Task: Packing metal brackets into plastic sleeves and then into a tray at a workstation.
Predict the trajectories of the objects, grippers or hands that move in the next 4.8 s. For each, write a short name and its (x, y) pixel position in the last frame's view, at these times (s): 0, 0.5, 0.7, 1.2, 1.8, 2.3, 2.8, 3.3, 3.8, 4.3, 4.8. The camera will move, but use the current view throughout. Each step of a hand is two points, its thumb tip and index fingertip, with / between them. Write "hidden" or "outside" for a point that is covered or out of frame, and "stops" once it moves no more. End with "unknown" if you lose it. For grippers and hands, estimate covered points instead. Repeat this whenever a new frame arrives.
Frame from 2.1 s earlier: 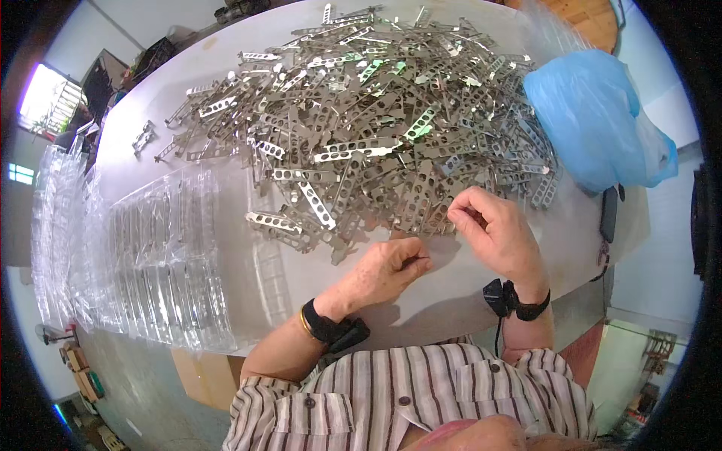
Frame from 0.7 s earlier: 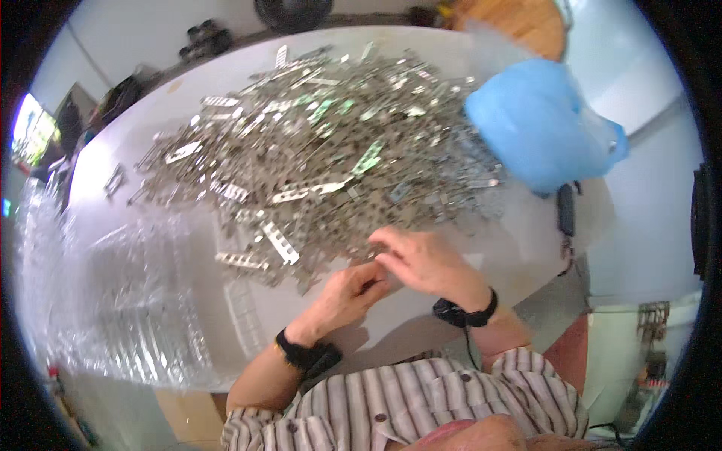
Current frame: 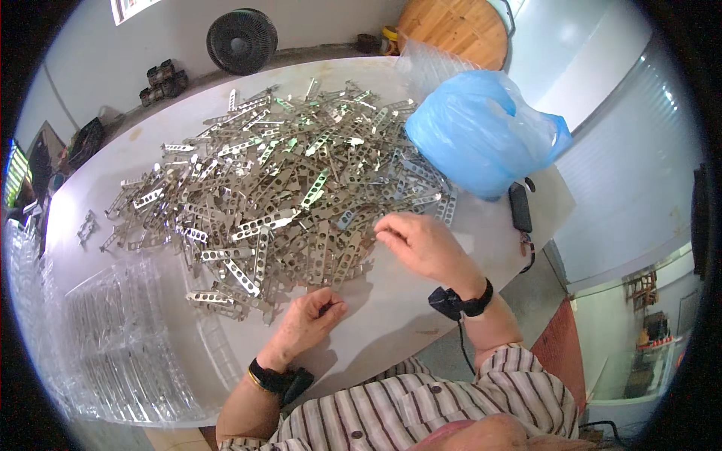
perforated metal bracket: (266, 224) (266, 224) (266, 224) (266, 224) (264, 228) (271, 224) (324, 200) (330, 266) (337, 290) (331, 291) (307, 279)
left hand: (344, 308)/(337, 311) (345, 307)/(336, 310) (344, 306)/(337, 309) (345, 302)/(338, 308) (349, 303)/(342, 305) (351, 303)/(344, 305) (339, 293)/(336, 303) (316, 283)/(317, 284) (335, 302)/(339, 299) (336, 305)/(339, 303) (307, 282)/(312, 285)
right hand: (384, 236)/(384, 228) (525, 133)/(526, 130) (514, 144)/(519, 136) (497, 140)/(500, 128) (301, 220)/(294, 205) (296, 214)/(298, 211) (356, 186)/(357, 192) (342, 244)/(345, 243) (343, 269)/(336, 258) (345, 261)/(339, 254) (352, 244)/(351, 240)

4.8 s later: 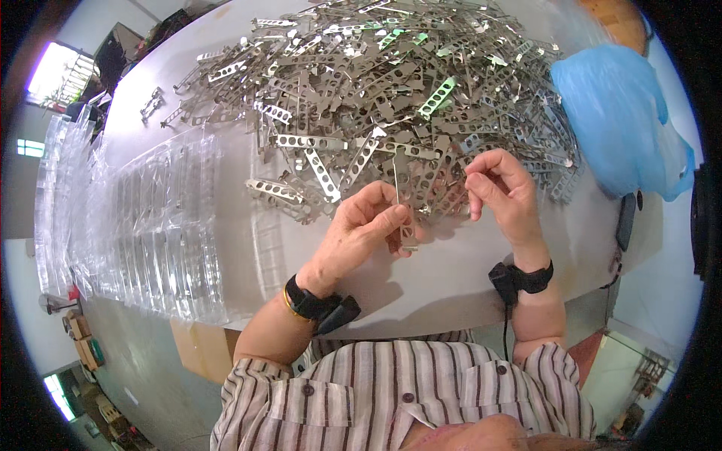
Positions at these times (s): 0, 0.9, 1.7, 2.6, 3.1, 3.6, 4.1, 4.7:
perforated metal bracket: (429, 180) (429, 180) (423, 193) (450, 195) (484, 176) (462, 181) (453, 185) (467, 172)
right hand: (471, 177)/(470, 171) (461, 186)/(460, 180) (444, 191)/(426, 177) (459, 188)/(447, 175) (491, 167)/(478, 154) (466, 162)/(458, 154) (457, 175)/(444, 157) (470, 160)/(455, 147)

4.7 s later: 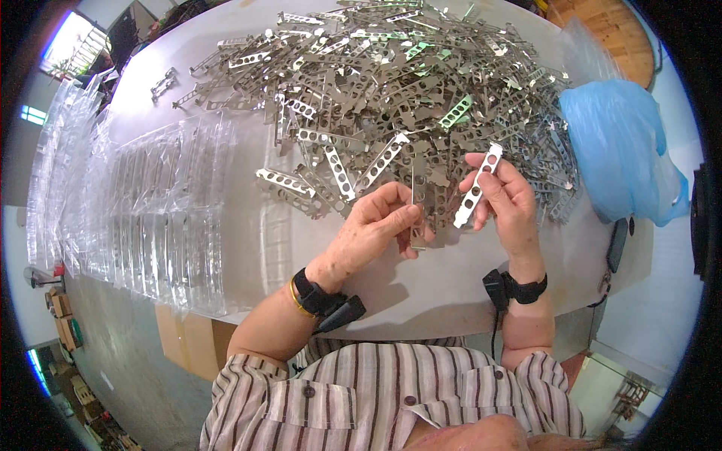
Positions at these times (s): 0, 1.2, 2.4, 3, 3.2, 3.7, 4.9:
perforated metal bracket: (478, 185) (484, 172) (462, 195) (467, 178) (468, 183) (464, 178) (460, 186)
right hand: (484, 173)/(469, 160) (498, 166)/(485, 163) (478, 180)/(465, 181) (480, 173)/(476, 170) (479, 172)/(480, 164) (476, 177)/(481, 176) (468, 186)/(473, 182)

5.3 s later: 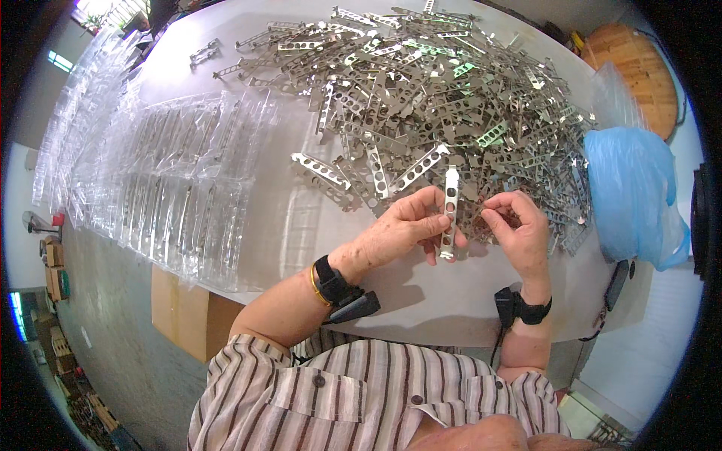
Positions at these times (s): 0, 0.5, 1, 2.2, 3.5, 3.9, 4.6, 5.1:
perforated metal bracket: (449, 212) (449, 211) (448, 211) (453, 221) (453, 236) stops
perforated metal bracket: (487, 211) (498, 207) (489, 210) (467, 223) (462, 236) stops
left hand: (447, 215)/(456, 213) (450, 215)/(456, 214) (448, 217)/(454, 215) (451, 228)/(460, 222) (453, 235)/(455, 238) (453, 240)/(457, 227) (448, 235)/(456, 213) (448, 238)/(456, 217)
right hand: (488, 212)/(494, 206) (499, 209)/(500, 207) (491, 211)/(492, 211) (468, 228)/(472, 224) (469, 224)/(470, 228) (463, 232)/(469, 228) (472, 227)/(478, 228) (469, 229)/(475, 231)

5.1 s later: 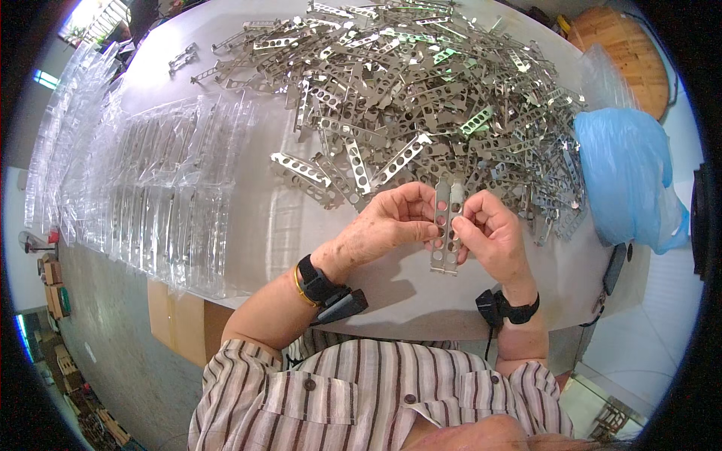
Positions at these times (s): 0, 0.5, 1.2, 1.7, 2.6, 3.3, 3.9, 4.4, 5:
perforated metal bracket: (440, 224) (438, 222) (433, 220) (437, 224) (439, 219) (439, 216) (432, 210) (436, 205) (436, 204)
perforated metal bracket: (453, 227) (465, 222) (459, 222) (445, 227) (460, 207) (449, 209) (433, 210) (437, 206) (437, 205)
left hand: (435, 230)/(442, 209) (434, 214)/(433, 212) (435, 213)/(428, 216) (438, 220)/(435, 209) (440, 226)/(443, 202) (427, 222)/(433, 214) (427, 223)/(412, 229) (429, 220)/(420, 232) (429, 219)/(422, 230)
right hand: (457, 220)/(463, 221) (467, 213)/(474, 215) (465, 212)/(471, 214) (450, 218)/(457, 222) (467, 206)/(469, 197) (474, 197)/(460, 187) (649, 188)/(643, 182) (625, 205)/(629, 202) (644, 216)/(652, 214)

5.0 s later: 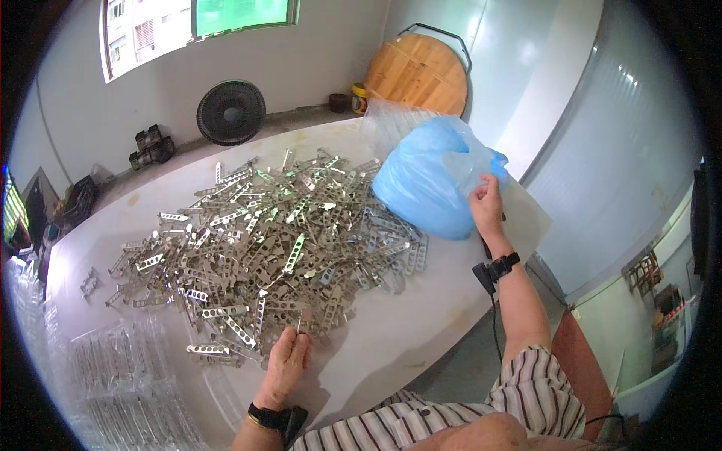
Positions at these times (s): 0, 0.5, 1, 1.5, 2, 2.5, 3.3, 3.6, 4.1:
perforated metal bracket: (302, 325) (301, 326) (304, 333) (312, 350) (311, 337) (306, 329) (299, 330) (294, 325) (298, 324)
perforated metal bracket: (303, 325) (303, 326) (305, 333) (313, 350) (312, 337) (307, 329) (300, 329) (295, 324) (298, 324)
clear plastic sleeve: (469, 170) (477, 163) (329, 299) (328, 328) (338, 311) (342, 309) (348, 287) stops
left hand: (304, 337)/(306, 346) (303, 337)/(306, 347) (304, 332)/(316, 332) (320, 351)/(329, 356) (316, 341)/(324, 343) (308, 335)/(317, 339) (301, 331)/(314, 333) (291, 327)/(304, 328) (297, 330)/(308, 331)
right hand: (475, 189)/(480, 179) (486, 178)/(489, 173) (353, 310)/(354, 303) (333, 308)/(315, 310) (349, 299)/(352, 269) (359, 284)/(362, 262) (346, 296)/(348, 296) (343, 303)/(345, 301) (344, 304)/(346, 301)

